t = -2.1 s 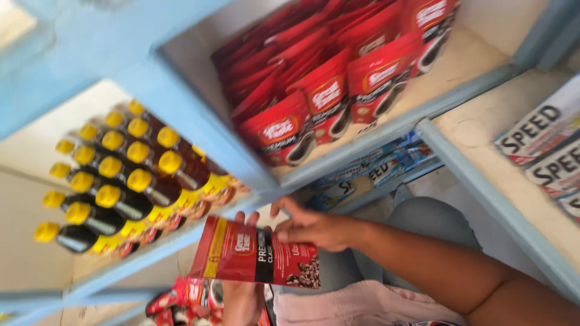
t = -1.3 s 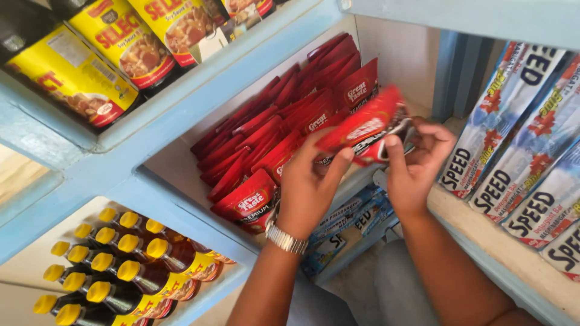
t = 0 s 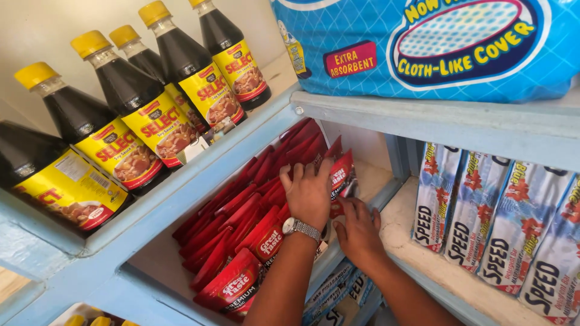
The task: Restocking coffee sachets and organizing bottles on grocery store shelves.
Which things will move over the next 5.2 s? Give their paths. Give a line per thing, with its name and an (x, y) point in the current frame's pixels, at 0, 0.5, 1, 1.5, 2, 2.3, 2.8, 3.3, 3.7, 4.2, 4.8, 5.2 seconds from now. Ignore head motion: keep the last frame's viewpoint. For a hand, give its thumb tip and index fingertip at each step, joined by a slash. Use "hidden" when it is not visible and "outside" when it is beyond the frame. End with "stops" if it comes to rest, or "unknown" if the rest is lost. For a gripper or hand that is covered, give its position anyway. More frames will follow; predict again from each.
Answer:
red Great Taste coffee pouch: (341, 179) (336, 178) (330, 190) (330, 190) (330, 190) (330, 190) (335, 191) (336, 189) (344, 179) (344, 175) (347, 168) (350, 165)
red Great Taste coffee pouch: (333, 149) (333, 149) (333, 149) (333, 149) (333, 149) (333, 149) (333, 149) (333, 149) (333, 159) (325, 173) (336, 153) (336, 155)
left hand: (328, 178)/(327, 160) (336, 204)/(342, 187) (344, 317)/(346, 302) (325, 266)/(307, 248) (321, 261)/(303, 244) (315, 263)/(300, 246) (315, 264)/(290, 247) (329, 246)/(303, 236) (346, 227)/(317, 220) (351, 215)/(324, 197) (350, 196)/(333, 184) (353, 187)/(332, 179)
right hand: (337, 224)/(340, 199) (333, 233)/(335, 206) (327, 235)/(327, 220) (329, 236)/(320, 231) (329, 234)/(319, 228) (331, 231)/(326, 225) (328, 226)/(344, 199) (334, 225)/(343, 197) (343, 213)/(349, 192) (357, 205)/(351, 179) (360, 201)/(356, 176) (354, 196)/(360, 174)

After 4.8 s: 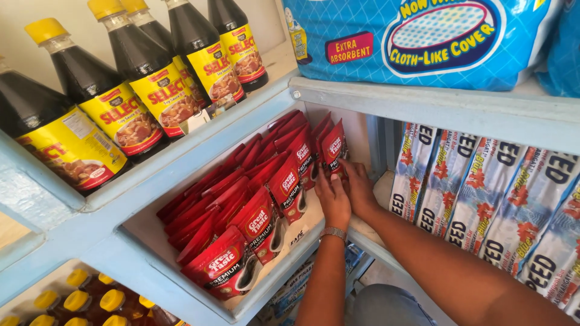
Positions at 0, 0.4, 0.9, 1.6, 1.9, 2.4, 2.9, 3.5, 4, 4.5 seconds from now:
left hand: (335, 175)/(319, 165) (338, 167)/(318, 162) (331, 163)/(316, 159) (331, 170)/(332, 163) (335, 168)/(324, 163) (336, 168)/(326, 162) (337, 166)/(324, 161) (341, 168)/(322, 163) (334, 307)/(328, 283) outside
right hand: (343, 181)/(341, 159) (338, 177)/(344, 157) (339, 183)/(343, 161) (343, 181)/(343, 162) (339, 177)/(339, 162) (340, 179)/(339, 163) (337, 177)/(337, 164) (342, 175)/(343, 159) (319, 160)/(329, 144) outside

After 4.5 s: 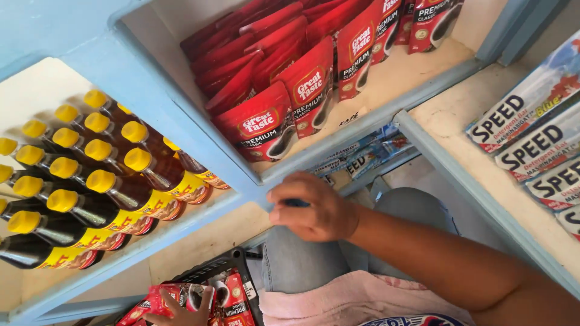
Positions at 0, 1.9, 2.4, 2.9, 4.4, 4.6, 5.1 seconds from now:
red Great Taste coffee pouch: (177, 303) hidden hidden (257, 205) (345, 85) (387, 33) (431, 21)
right hand: (282, 209)/(281, 210) (302, 211)/(293, 211) (289, 232)/(277, 221) (295, 220)/(284, 210) (372, 69)/(367, 73) (407, 23)/(410, 13) (438, 40)/(451, 24)

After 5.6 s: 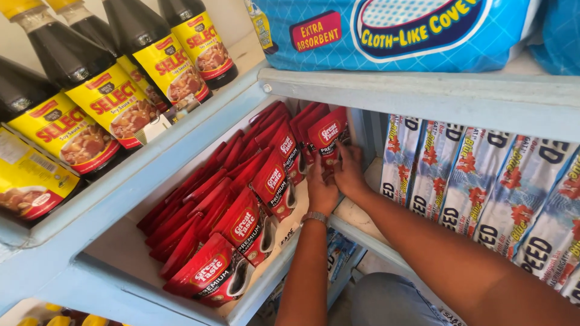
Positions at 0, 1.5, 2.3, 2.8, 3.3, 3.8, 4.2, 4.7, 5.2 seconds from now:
red Great Taste coffee pouch: (330, 138) hidden hidden hidden hidden hidden (333, 151) stops
red Great Taste coffee pouch: hidden outside outside outside outside outside outside outside (277, 220)
left hand: (330, 177)/(316, 154) (300, 316)/(303, 297) outside outside outside outside outside outside (259, 240)/(256, 229)
right hand: (337, 162)/(338, 142) (293, 202)/(295, 191) outside outside outside outside outside/(228, 309) (247, 279)/(241, 257) (291, 223)/(300, 207)

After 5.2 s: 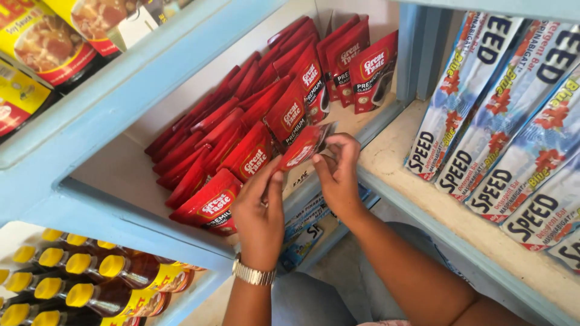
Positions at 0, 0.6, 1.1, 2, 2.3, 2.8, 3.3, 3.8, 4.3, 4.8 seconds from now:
red Great Taste coffee pouch: (304, 148) (327, 107) (331, 91) (329, 88) (327, 89) (332, 87) (320, 92) stops
left hand: (278, 171)/(275, 157) (310, 121)/(305, 90) (309, 92)/(317, 76) (306, 88)/(314, 67) (308, 86)/(313, 68) (318, 97)/(322, 82) (329, 221)/(321, 195) outside outside outside
right hand: (316, 157)/(329, 137) (318, 158)/(331, 121) (319, 156)/(322, 126) (323, 150)/(323, 124) (323, 149)/(323, 122) (327, 144)/(324, 119) (307, 164)/(305, 140) outside outside outside

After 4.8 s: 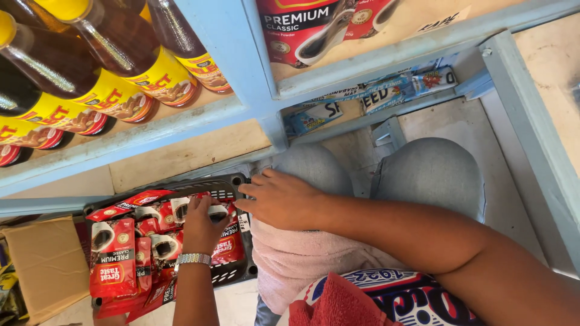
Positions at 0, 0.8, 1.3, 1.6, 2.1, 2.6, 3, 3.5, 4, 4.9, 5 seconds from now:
red Great Taste coffee pouch: (223, 232) (239, 212) (237, 196) (297, 148) outside outside outside outside outside hidden hidden
left hand: (230, 219)/(217, 204) (250, 220)/(220, 163) (206, 218)/(202, 204) (217, 187)/(209, 172) (358, 102)/(349, 90) outside outside outside outside (211, 210)/(201, 197) (186, 231)/(173, 219)
right hand: (258, 218)/(242, 204) (252, 209)/(246, 199) (287, 161)/(289, 144) (319, 146)/(325, 103) (463, 47)/outside (517, 4)/outside (498, 12)/outside (525, 10)/outside (530, 10)/outside (259, 200)/(230, 192) (235, 217)/(211, 212)

